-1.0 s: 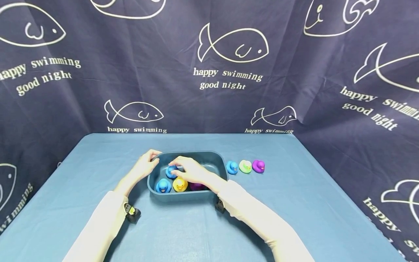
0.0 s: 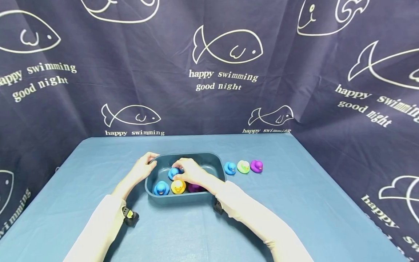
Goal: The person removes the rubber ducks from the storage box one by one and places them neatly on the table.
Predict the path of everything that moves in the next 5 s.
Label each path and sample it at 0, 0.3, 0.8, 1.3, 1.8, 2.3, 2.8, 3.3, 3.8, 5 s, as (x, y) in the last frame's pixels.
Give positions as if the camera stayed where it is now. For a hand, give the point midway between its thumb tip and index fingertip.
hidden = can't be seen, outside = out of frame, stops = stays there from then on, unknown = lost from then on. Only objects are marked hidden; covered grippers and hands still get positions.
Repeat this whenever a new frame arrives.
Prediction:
blue rubber duck: (174, 173) (175, 173) (178, 170) (183, 171) (190, 168) (196, 166) (205, 164) (217, 161) (225, 160) (245, 164)
right hand: (176, 174) (177, 173) (179, 169) (184, 170) (192, 169) (199, 167) (209, 164) (220, 162) (230, 160) (252, 162)

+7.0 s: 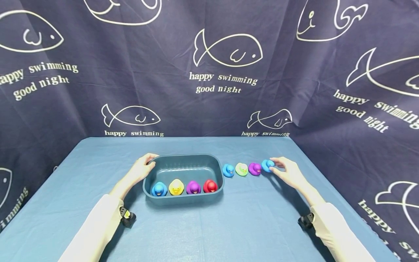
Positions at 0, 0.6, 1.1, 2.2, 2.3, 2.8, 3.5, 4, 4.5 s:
right hand: (275, 164) (275, 168) (275, 169) (275, 160) (274, 160) (259, 157) (233, 165) (219, 174) (212, 182)

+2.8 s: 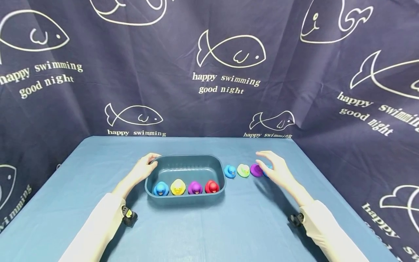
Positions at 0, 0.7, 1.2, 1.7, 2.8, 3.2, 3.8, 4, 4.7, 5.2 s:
red rubber duck: (212, 187) (212, 187) (212, 187) (212, 187) (212, 188) (212, 187) (209, 184) (209, 183) (212, 173) (223, 168)
right hand: (261, 159) (235, 165) (221, 175) (214, 182) (216, 187) (217, 188) (214, 185) (212, 184) (216, 175) (228, 170)

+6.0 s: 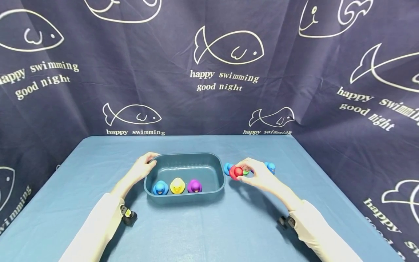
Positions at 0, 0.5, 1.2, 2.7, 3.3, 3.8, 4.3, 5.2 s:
red rubber duck: (236, 172) (235, 184) (235, 185) stops
right hand: (241, 174) (241, 184) (239, 185) (206, 182) (199, 186) (197, 189) (199, 189) (201, 181)

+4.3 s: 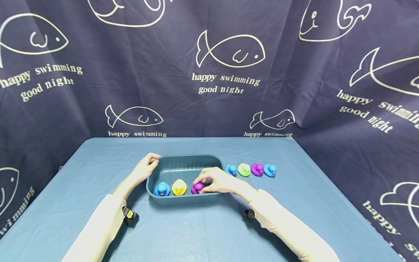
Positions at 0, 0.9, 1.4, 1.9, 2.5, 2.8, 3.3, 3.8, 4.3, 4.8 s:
purple rubber duck: (198, 188) (200, 182) (207, 174) (218, 171) (230, 173) (237, 174) (244, 176) (250, 180) (252, 185) (252, 185)
right hand: (200, 190) (203, 182) (211, 175) (222, 173) (235, 174) (242, 175) (250, 176) (256, 180) (257, 185) (258, 186)

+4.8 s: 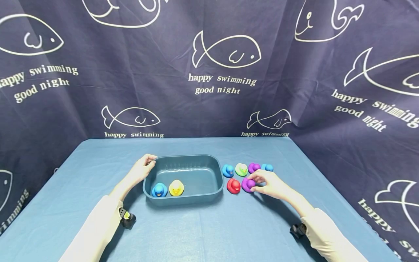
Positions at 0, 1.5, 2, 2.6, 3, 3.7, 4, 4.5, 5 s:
right hand: (254, 186) (226, 173) (207, 177) (184, 180) (177, 182) (176, 187) stops

